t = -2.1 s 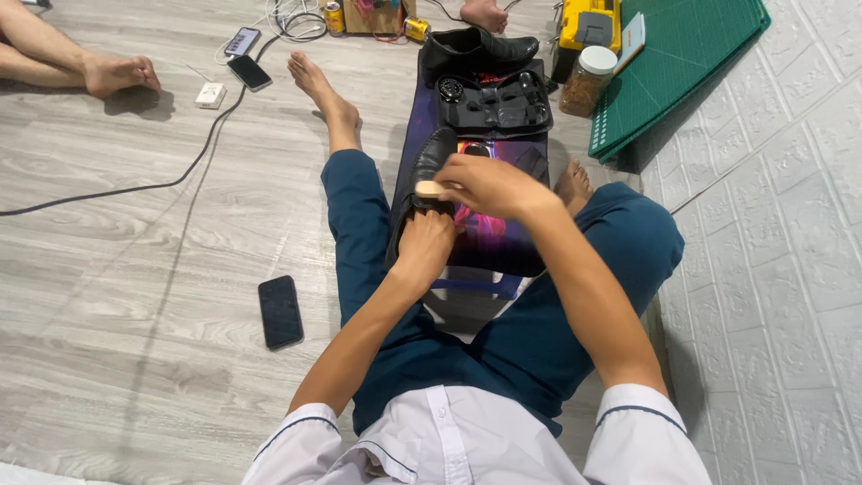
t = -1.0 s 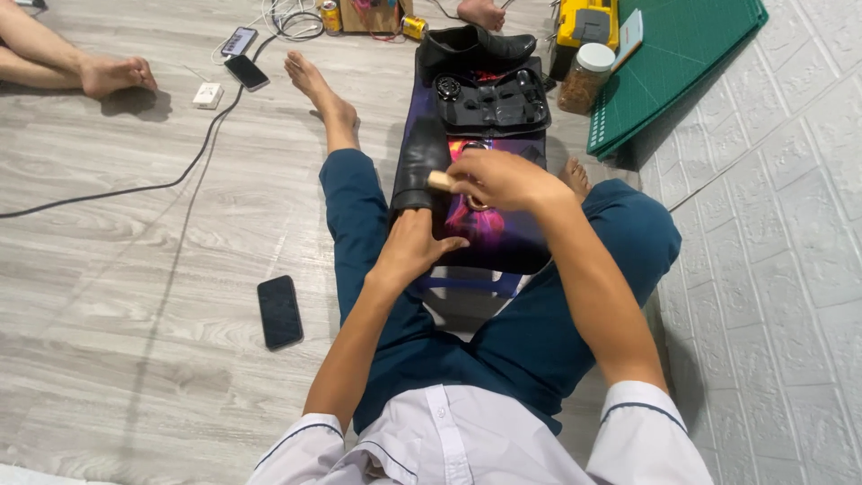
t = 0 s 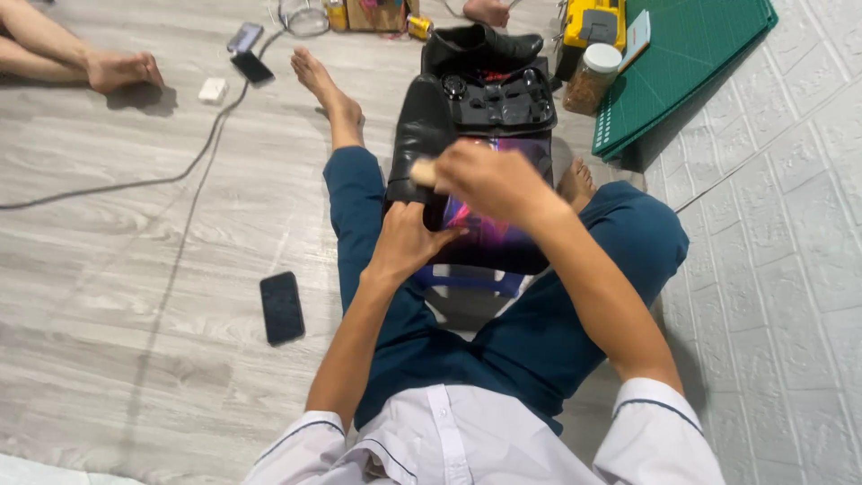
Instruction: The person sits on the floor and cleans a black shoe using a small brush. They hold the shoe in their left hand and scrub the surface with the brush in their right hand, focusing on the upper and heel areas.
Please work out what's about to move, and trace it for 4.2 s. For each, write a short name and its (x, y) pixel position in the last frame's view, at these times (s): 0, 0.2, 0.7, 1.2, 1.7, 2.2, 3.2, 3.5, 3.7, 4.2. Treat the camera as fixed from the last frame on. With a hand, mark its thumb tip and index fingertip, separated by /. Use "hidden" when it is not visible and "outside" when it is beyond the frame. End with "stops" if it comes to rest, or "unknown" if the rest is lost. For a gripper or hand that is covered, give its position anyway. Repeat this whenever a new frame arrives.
black leather shoe: (419, 148) (418, 148) (431, 196) (402, 189) (361, 151) (387, 188) stops
small wooden-handled brush: (431, 174) (433, 163) (497, 124) (505, 137) (498, 143) (501, 148) (498, 144) (499, 137) (496, 142) (493, 154)
left hand: (461, 234)/(436, 196) (454, 235)/(433, 200) (430, 188)/(418, 228) (346, 186)/(377, 190) (315, 178)/(339, 149) (423, 193)/(416, 193) (422, 205)/(419, 197) (422, 205)/(420, 198) (422, 207)/(421, 202) (424, 208)/(424, 206)
right hand: (440, 184)/(442, 169) (440, 172)/(441, 157) (499, 138)/(504, 120) (507, 145)/(514, 137) (503, 146)/(512, 143) (504, 152)/(516, 149) (504, 150)/(512, 145) (505, 145)/(511, 137) (501, 142)/(503, 133) (498, 156)/(501, 145)

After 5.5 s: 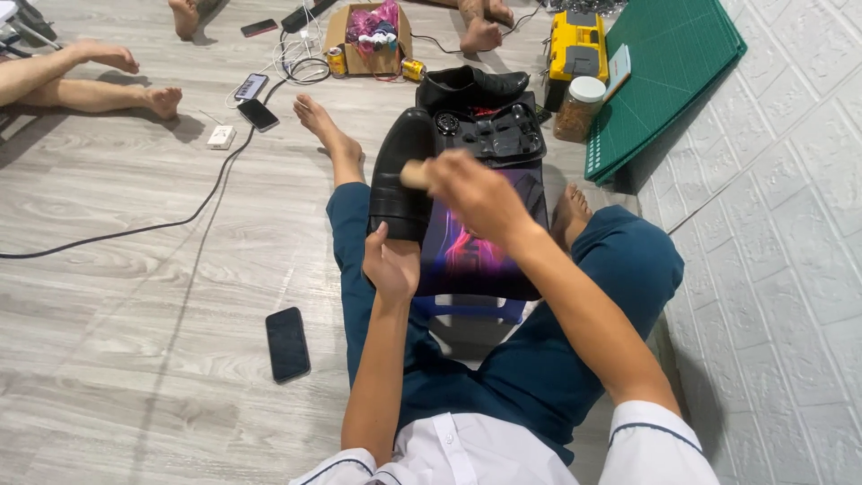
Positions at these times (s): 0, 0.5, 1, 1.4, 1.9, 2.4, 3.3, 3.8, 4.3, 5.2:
black leather shoe: (400, 191) (402, 195) (404, 204) (399, 212) (400, 213) (402, 213) (393, 183) (394, 185) (409, 195) (403, 203)
small wooden-handled brush: (424, 176) (425, 177) (424, 171) (408, 197) (419, 172) (448, 136) (417, 207) (420, 195) (432, 155) (427, 159)
left hand: (381, 221)/(397, 189) (385, 225)/(400, 193) (404, 230)/(423, 207) (412, 230)/(426, 205) (414, 233)/(430, 210) (402, 231)/(424, 219) (323, 224)/(367, 184) (319, 220)/(367, 181) (366, 226)/(395, 192) (384, 232)/(406, 197)
right hand: (431, 186)/(427, 168) (436, 184)/(431, 168) (433, 177)/(430, 163) (419, 204)/(413, 187) (430, 174)/(432, 163) (457, 148)/(457, 132) (425, 213)/(421, 197) (432, 197)/(430, 187) (444, 163)/(443, 150) (442, 168)/(439, 156)

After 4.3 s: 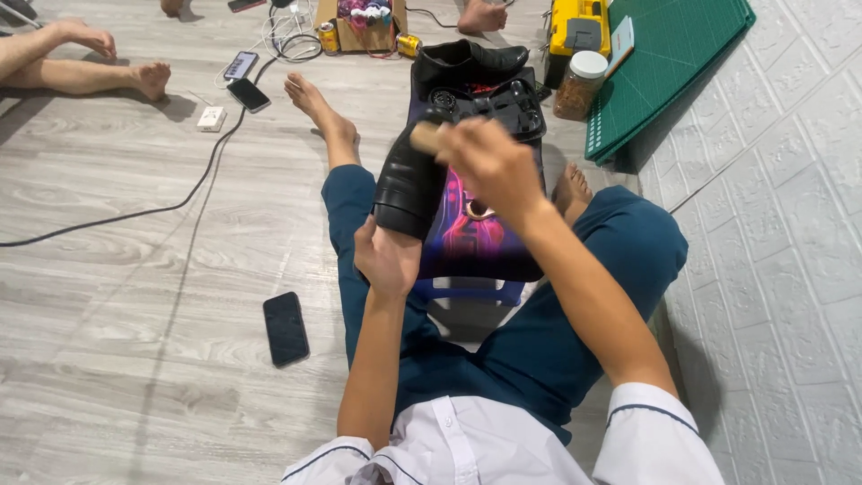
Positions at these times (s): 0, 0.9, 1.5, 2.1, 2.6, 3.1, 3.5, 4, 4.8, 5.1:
black leather shoe: (409, 182) (404, 190) (366, 211) (357, 216) (374, 214) (359, 228) (417, 234) (416, 234) (390, 250) (394, 250)
small wooden-handled brush: (434, 140) (428, 144) (475, 146) (473, 155) (472, 157) (475, 161) (473, 152) (474, 156) (481, 153) (472, 158)
left hand: (366, 213)/(396, 179) (385, 219)/(407, 183) (342, 212)/(357, 195) (326, 226)/(317, 200) (297, 228)/(316, 201) (303, 232)/(340, 194) (345, 224)/(401, 194) (366, 228)/(399, 209) (325, 237)/(342, 226) (307, 231)/(345, 213)
right hand: (445, 148)/(445, 135) (443, 153)/(440, 141) (481, 150)/(482, 142) (477, 157)/(481, 158) (477, 163)/(478, 158) (479, 166)/(481, 159) (476, 158)/(480, 150) (477, 161)/(481, 151) (486, 154)/(487, 148) (478, 160)/(480, 152)

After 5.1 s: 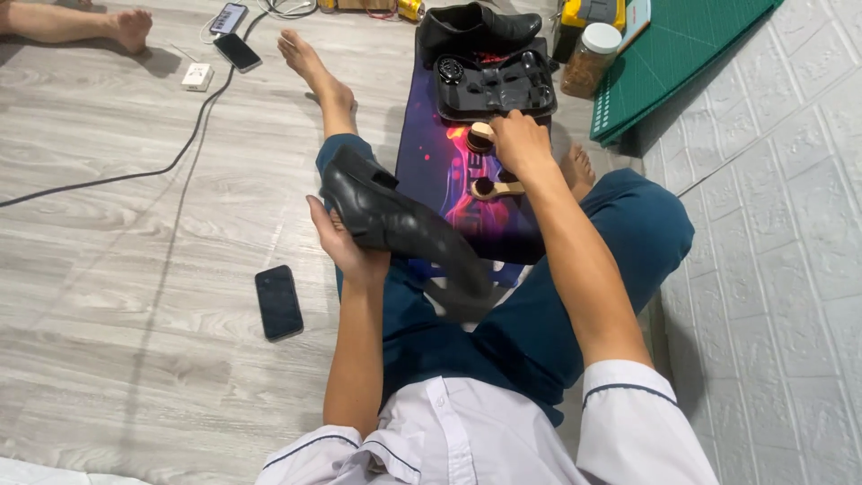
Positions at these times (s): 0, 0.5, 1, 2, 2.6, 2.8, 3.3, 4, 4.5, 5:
black leather shoe: (401, 226) (381, 196) (378, 198) (378, 197) (369, 194) (373, 192) (373, 192) (359, 193) stops
small wooden-handled brush: (486, 133) (460, 132) (420, 164) (418, 157) (416, 157) (419, 165) (418, 179) (414, 182) (402, 195) (402, 168)
left hand: (310, 201)/(352, 184) (416, 221)/(409, 204) (413, 214)/(412, 199) (412, 220)/(416, 214) (402, 227)/(400, 209) (403, 228)/(398, 203) (401, 214)/(409, 205) (392, 212)/(392, 193) stops
right hand: (493, 136)/(495, 128) (471, 138)/(464, 123) (433, 166)/(416, 152) (436, 167)/(426, 149) (423, 179)/(415, 166) (434, 176)/(423, 157) (435, 175)/(417, 166) (428, 179)/(412, 169) (418, 196)/(402, 179) (420, 175)/(410, 156)

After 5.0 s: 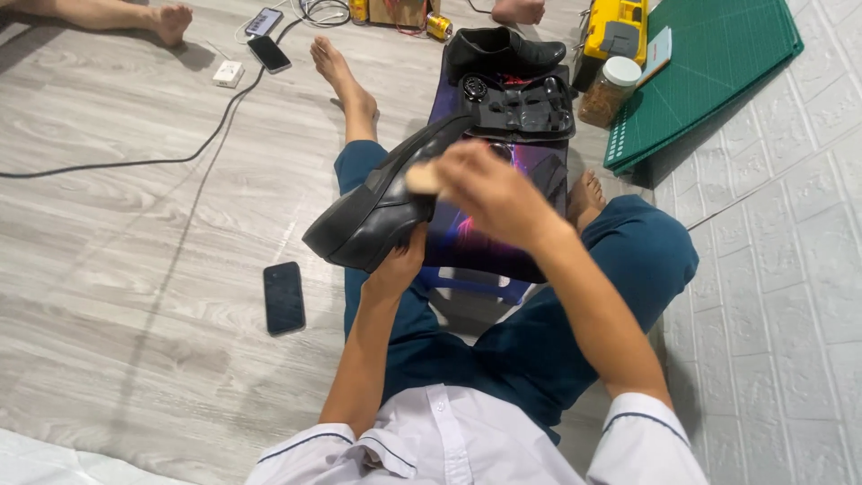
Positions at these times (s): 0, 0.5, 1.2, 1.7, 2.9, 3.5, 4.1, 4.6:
black leather shoe: (382, 199) (387, 205) (393, 208) (391, 211) (381, 186) (428, 209) (429, 208) (435, 216)
small wooden-handled brush: (430, 179) (430, 184) (460, 155) (451, 171) (465, 149) (515, 182) (523, 170) (509, 160)
left hand: (412, 222)/(417, 201) (415, 225)/(422, 209) (421, 222)/(424, 211) (423, 216)/(425, 211) (419, 216)/(409, 202) (439, 245)/(442, 225) (489, 224)/(482, 228) (421, 209)/(433, 199)
right hand: (446, 187)/(438, 169) (443, 196)/(431, 175) (471, 159)/(458, 145) (457, 156)/(455, 171) (481, 155)/(469, 141) (522, 189)/(528, 182) (527, 173)/(532, 171) (517, 162)/(520, 156)

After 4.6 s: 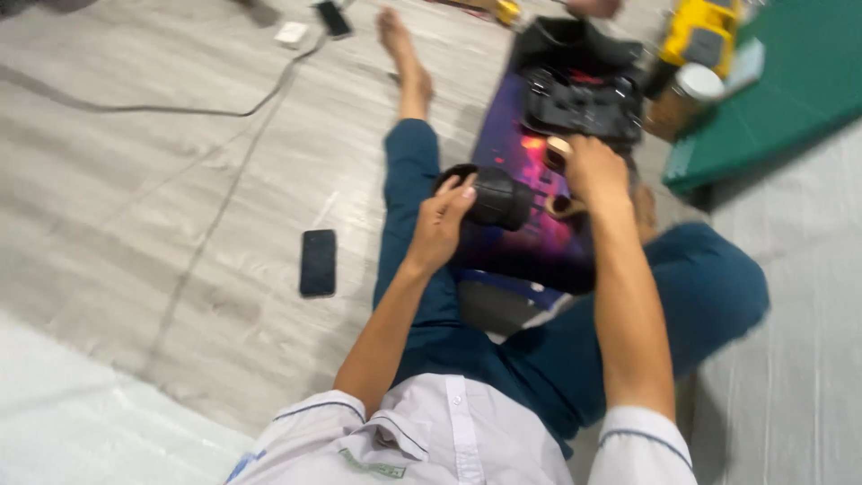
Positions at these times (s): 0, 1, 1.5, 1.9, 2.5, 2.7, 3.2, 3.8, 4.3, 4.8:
black leather shoe: (485, 198) (452, 165) (471, 161) (440, 163) (424, 169) (420, 170) (424, 167) (449, 161) (451, 164) (460, 161)
small wooden-handled brush: (562, 150) (567, 128) (533, 154) (521, 175) (524, 164) (520, 160) (522, 156) (511, 182) (510, 176) (533, 156)
left hand: (472, 189)/(485, 181) (406, 176)/(428, 167) (454, 192)/(472, 161) (457, 204)/(470, 202) (465, 218)/(474, 213) (465, 219)/(473, 216) (470, 221)/(472, 224) (485, 210)/(493, 204) (484, 208)/(499, 206) (485, 204)/(505, 182)
right hand: (571, 153)/(574, 147) (570, 135)/(579, 125) (532, 171)/(544, 140) (521, 192)/(529, 157) (523, 184)/(529, 147) (522, 172)/(522, 141) (524, 170)/(522, 137) (517, 192)/(510, 165) (527, 184)/(526, 164) (537, 167)/(536, 139)

